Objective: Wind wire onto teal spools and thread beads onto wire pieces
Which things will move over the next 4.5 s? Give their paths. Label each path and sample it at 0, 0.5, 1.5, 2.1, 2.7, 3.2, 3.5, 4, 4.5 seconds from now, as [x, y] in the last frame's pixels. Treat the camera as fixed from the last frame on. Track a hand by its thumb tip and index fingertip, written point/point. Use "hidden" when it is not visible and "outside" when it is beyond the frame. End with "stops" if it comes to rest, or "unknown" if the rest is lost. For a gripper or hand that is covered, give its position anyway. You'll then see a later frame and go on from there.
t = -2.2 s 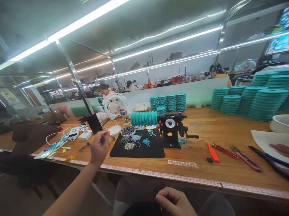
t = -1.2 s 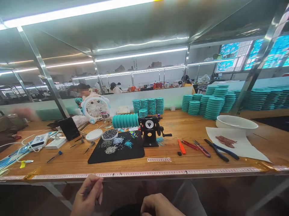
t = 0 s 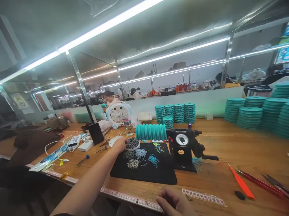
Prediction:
small dark bundle of beaded wires: [129, 164] [122, 141] [132, 178] [135, 181] [139, 186] [121, 163] [113, 154] stops
bushy gray bundle of beaded wires: [102, 149] [102, 149] [102, 149] [102, 149] [102, 149] [113, 157] [123, 164] [148, 181] [154, 184]
thin wire strand with beads: hidden hidden [151, 183] [150, 187] [153, 188] [157, 186] [159, 185] [163, 183] [167, 184]
left hand: [129, 142]/[128, 141] [131, 139]/[130, 143] [143, 177]/[146, 175] [144, 176]/[148, 183] [153, 181]/[158, 190] [110, 136]/[108, 136] [108, 138]/[106, 138] [161, 185]/[154, 193] [164, 184]/[160, 193]
right hand: [155, 196]/[160, 205] [160, 194]/[165, 200] [152, 185]/[156, 190] [150, 189]/[155, 195] [154, 186]/[155, 195] unknown

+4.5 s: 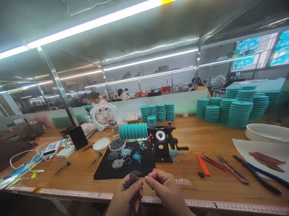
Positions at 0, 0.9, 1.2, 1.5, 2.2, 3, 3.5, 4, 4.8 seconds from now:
small dark bundle of beaded wires: [97, 158] [97, 158] [97, 158] [97, 158] [97, 158] [97, 158] [97, 158] [106, 167] [131, 189]
bushy gray bundle of beaded wires: [134, 179] [134, 178] [133, 180] [128, 179] [130, 179] [130, 179] [119, 176] [86, 153] [89, 153]
thin wire strand with beads: [145, 178] [145, 173] [142, 177] [143, 178] [141, 180] [143, 178] hidden hidden [148, 191]
left hand: [142, 178]/[139, 187] [143, 178]/[140, 187] [144, 179]/[142, 188] [140, 177]/[140, 183] [138, 177]/[133, 194] [141, 178]/[137, 191] [124, 172]/[122, 179] [92, 149]/[89, 152] [146, 183]/[147, 191]
right hand: [145, 177]/[149, 187] [145, 173]/[146, 181] [143, 172]/[146, 181] [143, 177]/[144, 184] [144, 179]/[147, 186] [143, 176]/[143, 181] [145, 192]/[148, 201] [145, 190]/[147, 197] [148, 195]/[147, 202]

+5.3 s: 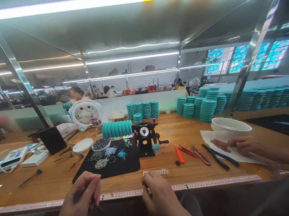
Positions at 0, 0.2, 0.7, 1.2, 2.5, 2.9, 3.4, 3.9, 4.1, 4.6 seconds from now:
small dark bundle of beaded wires: [100, 192] [95, 193] [111, 181] [126, 179] [122, 175] [126, 177] [124, 176] [85, 167] [82, 167] [76, 168]
thin wire strand with beads: [131, 187] [131, 187] [132, 187] [129, 177] [130, 177] [130, 175] [133, 171] [135, 173] [135, 174] [136, 175]
right hand: [150, 189]/[144, 190] [155, 176]/[150, 178] [133, 187]/[134, 196] [129, 175]/[131, 183] [130, 175]/[133, 182] [129, 174]/[130, 182] [135, 169]/[134, 175] [138, 178]/[141, 189] [137, 179]/[140, 189] [138, 175]/[139, 184]

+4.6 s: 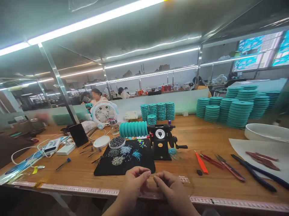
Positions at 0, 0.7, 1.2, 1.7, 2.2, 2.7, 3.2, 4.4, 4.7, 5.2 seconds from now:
thin wire strand with beads: [152, 175] [163, 174] [144, 183] [146, 187] [148, 180] [147, 186] [148, 186] [146, 176] stops
left hand: [150, 173]/[150, 173] [137, 170]/[136, 175] [137, 170]/[139, 176] [136, 147]/[134, 148] [137, 156]/[137, 159] [129, 148]/[130, 150] [132, 140]/[129, 139] [143, 169]/[140, 187] [143, 169]/[140, 189] [144, 171]/[141, 191]
right hand: [154, 176]/[154, 184] [170, 173]/[165, 177] [147, 186]/[146, 193] [149, 191]/[149, 197] [150, 180]/[153, 187] [150, 187]/[152, 193] [150, 186]/[153, 192] [145, 176]/[146, 187] [144, 177]/[146, 187] [146, 174]/[146, 186]

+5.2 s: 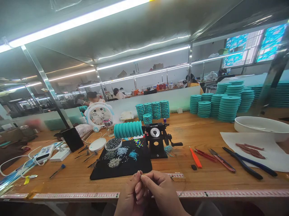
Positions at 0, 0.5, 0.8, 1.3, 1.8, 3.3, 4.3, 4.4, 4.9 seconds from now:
thin wire strand with beads: [141, 175] [156, 172] [144, 182] [143, 184] [144, 172] [143, 177] [145, 170] [146, 171] [143, 174]
left hand: [140, 171]/[138, 192] [125, 164]/[123, 168] [138, 180]/[140, 186] [131, 160]/[133, 161] [140, 165]/[140, 169] [145, 179]/[141, 183] [144, 168]/[144, 168] [142, 167]/[142, 167] [141, 168]/[143, 169]
right hand: [141, 175]/[141, 187] [160, 171]/[159, 177] [151, 183]/[148, 173] [145, 183]/[148, 189] [145, 174]/[145, 170] [145, 177]/[144, 177] [147, 170]/[147, 178] [147, 170]/[148, 177] [143, 173]/[147, 183]

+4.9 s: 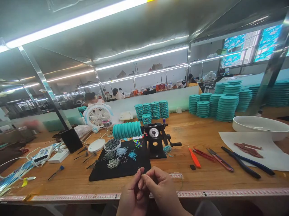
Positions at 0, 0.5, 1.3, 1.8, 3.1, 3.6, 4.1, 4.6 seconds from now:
thin wire strand with beads: [142, 175] [142, 175] [142, 175] [144, 172] [145, 184] [145, 184] [148, 170] [148, 169]
left hand: [140, 169]/[142, 170] [141, 169]/[143, 171] [141, 171]/[142, 173] [144, 175]/[145, 172] [104, 169]/[107, 168] [105, 166]/[107, 168] [140, 165]/[139, 165] [145, 165]/[138, 168]
right hand: [141, 174]/[146, 183] [141, 174]/[146, 184] [142, 174]/[145, 183] [145, 171]/[146, 181] [144, 183]/[148, 193] [145, 184]/[149, 194] [149, 169]/[151, 176] [149, 171]/[146, 176]

